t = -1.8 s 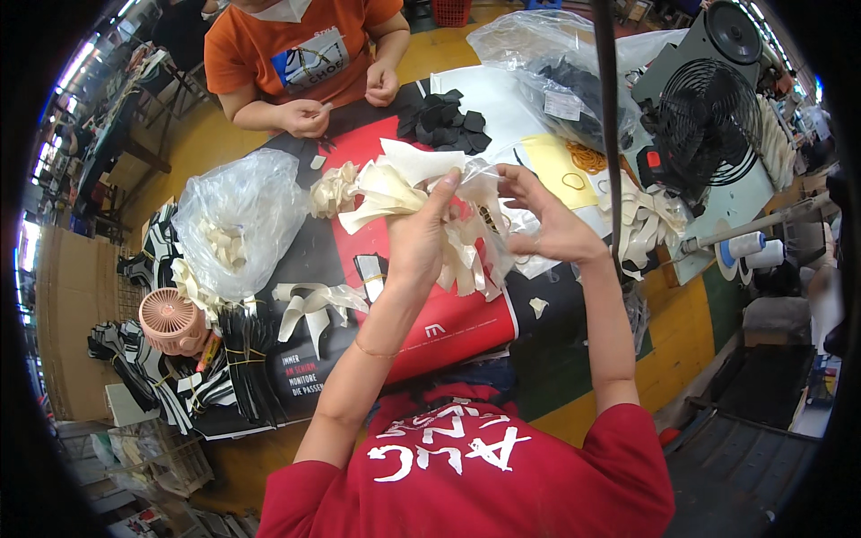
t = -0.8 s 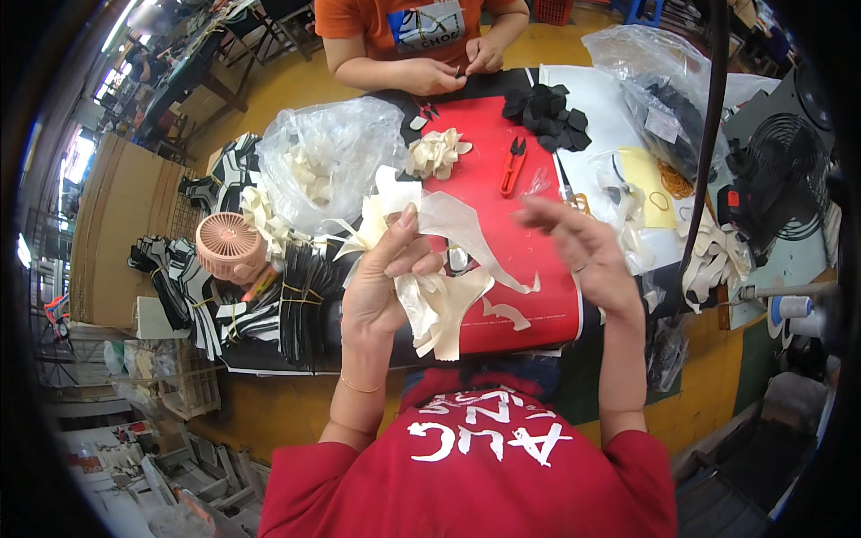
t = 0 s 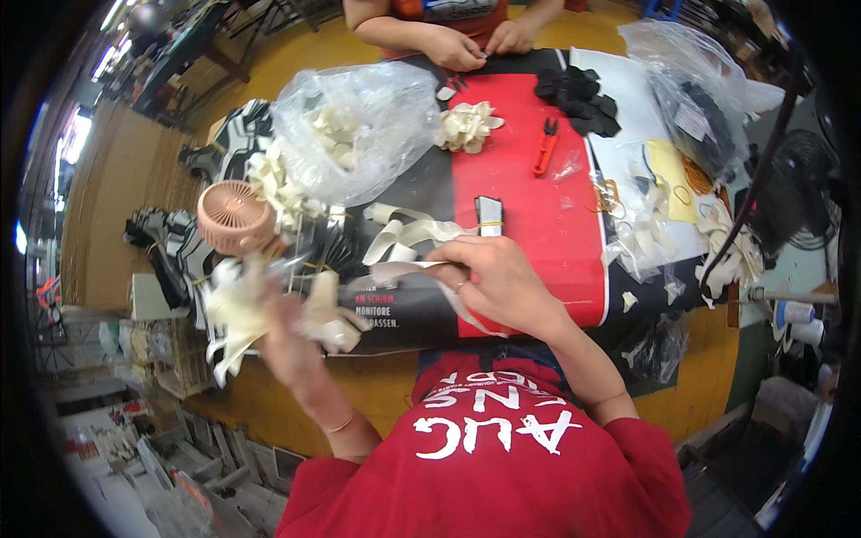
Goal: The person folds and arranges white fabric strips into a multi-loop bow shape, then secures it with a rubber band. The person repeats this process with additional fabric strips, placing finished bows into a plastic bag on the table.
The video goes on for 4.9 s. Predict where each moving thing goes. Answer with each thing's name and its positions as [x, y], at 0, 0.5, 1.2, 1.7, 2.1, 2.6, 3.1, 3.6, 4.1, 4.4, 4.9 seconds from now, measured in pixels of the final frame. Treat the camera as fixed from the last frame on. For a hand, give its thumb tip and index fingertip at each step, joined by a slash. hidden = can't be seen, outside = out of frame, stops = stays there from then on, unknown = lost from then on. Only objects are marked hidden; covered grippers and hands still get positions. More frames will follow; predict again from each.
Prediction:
bundle of cream fabric strips: [269, 309] [452, 318] [493, 265] [574, 179] [543, 169] [538, 208] [436, 223] [407, 263] [283, 328] [415, 296] [504, 276]
curved cream fabric strip: hidden hidden hidden hidden hidden hidden [512, 211] [454, 233] [437, 241] hidden hidden
left hand: [264, 295]/[261, 276] [388, 258]/[444, 254] [523, 276]/[523, 251] [622, 212]/[610, 193] [566, 142]/[561, 136] [576, 183]/[580, 177] [402, 187]/[426, 168] [417, 250]/[419, 235] [228, 322]/[241, 313] [386, 286]/[420, 284] [526, 293]/[524, 268]
right hand: [430, 270]/[431, 260] [585, 224]/[609, 204] [677, 199]/[673, 194] [635, 215]/[628, 194] [644, 216]/[649, 188] [565, 225]/[579, 162] [629, 207]/[662, 165] [460, 266]/[460, 239] [414, 205]/[434, 182] [582, 199]/[597, 189] [520, 294]/[525, 239]

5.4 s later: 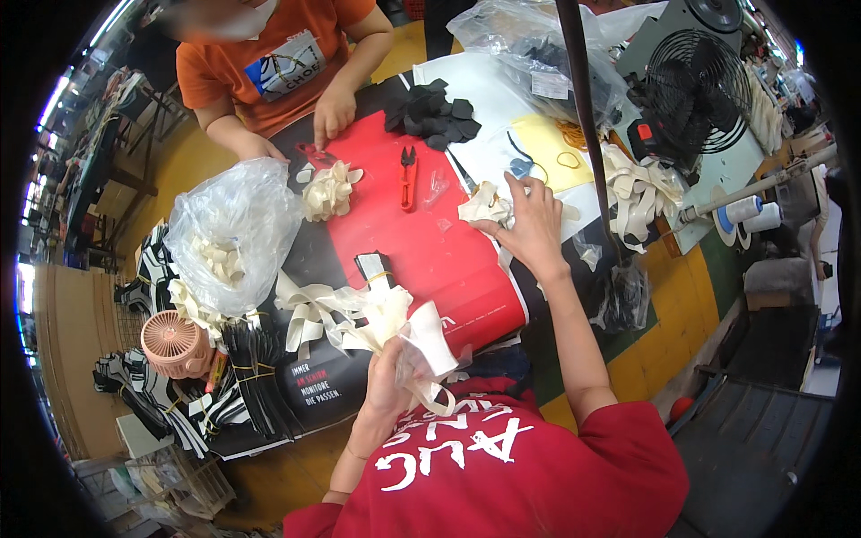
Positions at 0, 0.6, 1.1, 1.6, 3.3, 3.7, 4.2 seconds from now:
bundle of cream fabric strips: [404, 336] [394, 329] [389, 324] [370, 330] [401, 276] [429, 286] [409, 287]
yellow-handled scissors: hidden [513, 228] [474, 195] stops
left hand: [398, 331]/[414, 320] [342, 323]/[397, 298] [391, 317]/[407, 297] [376, 319]/[380, 303] [451, 279]/[444, 264] [456, 273]/[459, 269] [443, 272]/[452, 282]
right hand: [484, 218]/[511, 175] [513, 200]/[485, 216] [413, 322]/[416, 305] [451, 252]/[455, 219] [512, 298]/[500, 248] [496, 293]/[499, 238] [496, 302]/[481, 287]

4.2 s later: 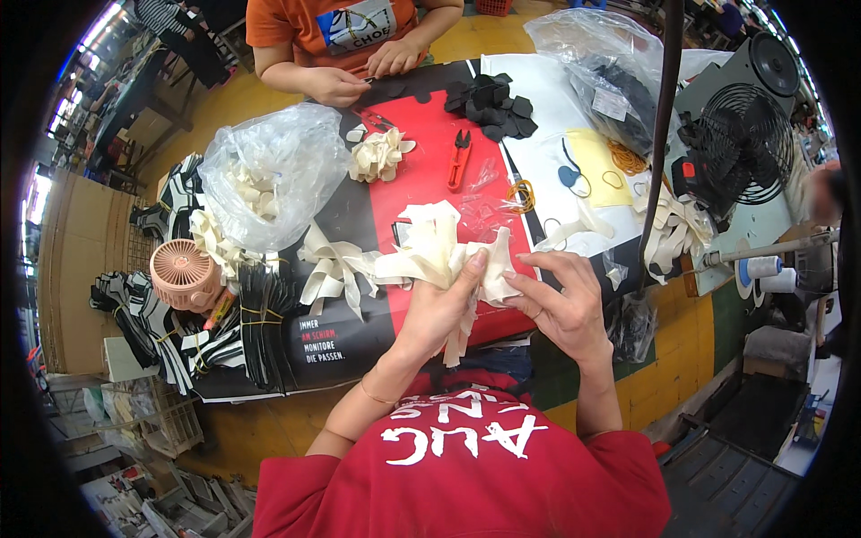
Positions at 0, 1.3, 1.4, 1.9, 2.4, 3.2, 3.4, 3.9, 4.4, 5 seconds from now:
bundle of cream fabric strips: [444, 262] [425, 323] [420, 346] [393, 416] [379, 413] [431, 305] [429, 295] [460, 316] [415, 263] [463, 262]
clear plastic bag of black pieces: [603, 81] [603, 81] [603, 81] [603, 81] [603, 81] [603, 81] [603, 81] [603, 81] [603, 81] [648, 51]
yellow rubber band: hidden hidden hidden hidden hidden [501, 292] [497, 299] [481, 308] hidden hidden
curved cream fabric strip: [572, 229] [559, 235] [562, 231] [477, 273] [365, 265] hidden hidden hidden hidden hidden
left hand: [481, 255]/[486, 268] [456, 365]/[456, 359] [446, 401]/[452, 387] [431, 404]/[436, 392] [381, 452]/[391, 442] [460, 321]/[460, 295] [459, 305]/[465, 280] [484, 352]/[489, 344] [432, 261]/[449, 245] [493, 286]/[504, 277]
right hand: [524, 296]/[515, 277] [587, 218]/[601, 215] [587, 221]/[600, 218] [457, 223]/[436, 180] [381, 238]/[385, 200] [524, 285]/[504, 258] [508, 298]/[516, 251] [480, 348]/[493, 264] [616, 137]/[591, 109] [680, 72]/[685, 75]

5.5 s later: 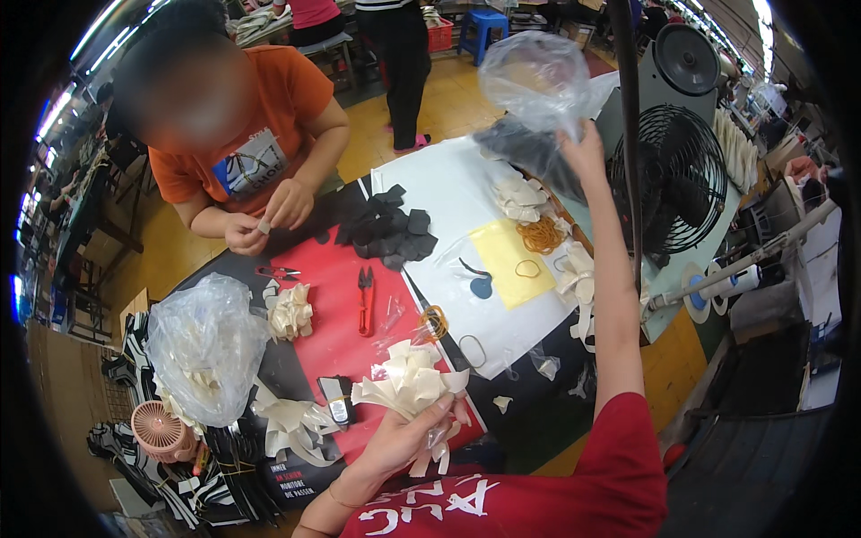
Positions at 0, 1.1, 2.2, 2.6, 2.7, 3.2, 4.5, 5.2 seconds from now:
bundle of cream fabric strips: [413, 387] [409, 465] [382, 452] [412, 474] [418, 481] [422, 470] [408, 330] [408, 330]
clear plastic bag of black pieces: [538, 114] [509, 150] stops
yellow rubber band: hidden hidden [441, 445] [460, 477] [457, 483] hidden hidden hidden
left hand: [445, 394]/[461, 392] [457, 466]/[469, 455] [409, 446]/[420, 437] [442, 479]/[446, 463] [447, 482]/[448, 466] [434, 470]/[433, 452] [303, 446]/[296, 431] [298, 430]/[290, 415]
right hand: [559, 132]/[576, 122] [415, 461]/[382, 427] [542, 441]/[492, 413] [442, 512]/[412, 424] [432, 515]/[404, 446] [427, 467]/[411, 448] [296, 415]/[307, 394] [343, 437]/[332, 427]

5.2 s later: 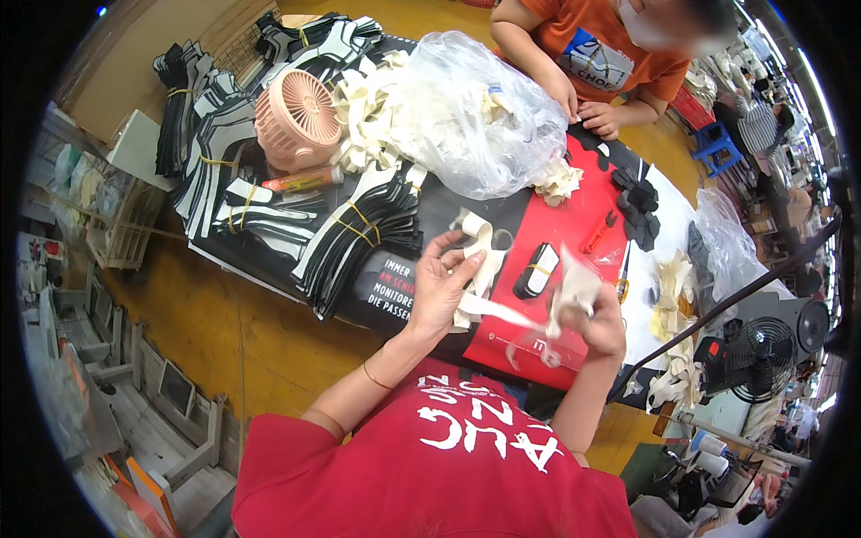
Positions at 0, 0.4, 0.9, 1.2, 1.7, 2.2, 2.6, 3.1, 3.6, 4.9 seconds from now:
second bunch of cream fabric strips: [478, 262] [458, 272] [496, 267] [509, 282] [484, 264] [417, 288] [398, 278] [386, 279] [396, 278] [325, 248]
clear plastic bag of cream bows: [482, 116] [482, 116] [482, 116] [482, 116] [482, 116] [482, 116] [482, 116] [470, 105] outside [523, 62]
left hand: [482, 259]/[470, 239] [466, 247]/[455, 233] [501, 289]/[451, 214] [499, 301]/[441, 216] [467, 304]/[404, 235] [442, 316]/[456, 279] [420, 288]/[432, 256] [411, 283]/[422, 268] [425, 285]/[442, 274] [338, 241]/[360, 227]
right hand: [563, 308]/[556, 292] [651, 399]/[642, 405] [532, 359]/[522, 342] [511, 320]/[513, 298] [497, 278]/[520, 244] [431, 285]/[451, 203] [405, 290]/[397, 206] [503, 91]/[510, 55] outside [367, 97]/[375, 85]

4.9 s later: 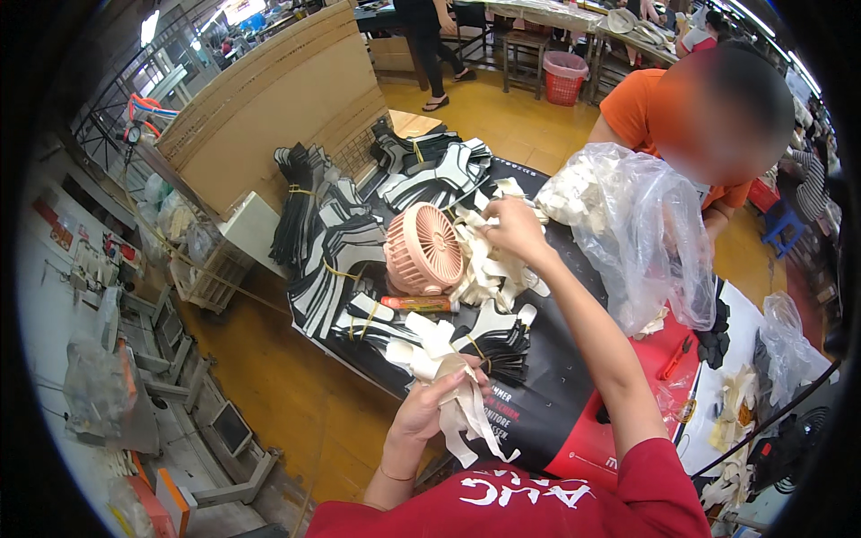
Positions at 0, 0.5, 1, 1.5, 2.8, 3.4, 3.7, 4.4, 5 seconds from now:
second bunch of cream fabric strips: [447, 377] [442, 360] [439, 362] [442, 323] [423, 365] [431, 361] [440, 348] [464, 320] [437, 347]
curved cream fabric strip: hidden hidden hidden hidden [536, 248] [548, 313] stops
left hand: [458, 371]/[476, 359] [453, 351]/[465, 343] [450, 353]/[465, 343] [476, 350]/[465, 289] [430, 366]/[442, 335] [436, 361]/[451, 325] [442, 338]/[450, 321] [466, 310]/[468, 288] [432, 329]/[448, 299]
right hand: [483, 228]/[489, 216] [497, 230]/[494, 221] [478, 262]/[495, 232] [529, 338]/[518, 314] [571, 264]/[561, 249] [494, 240]/[483, 231] [511, 214]/[501, 213] [495, 310]/[491, 284] [496, 246]/[495, 226]

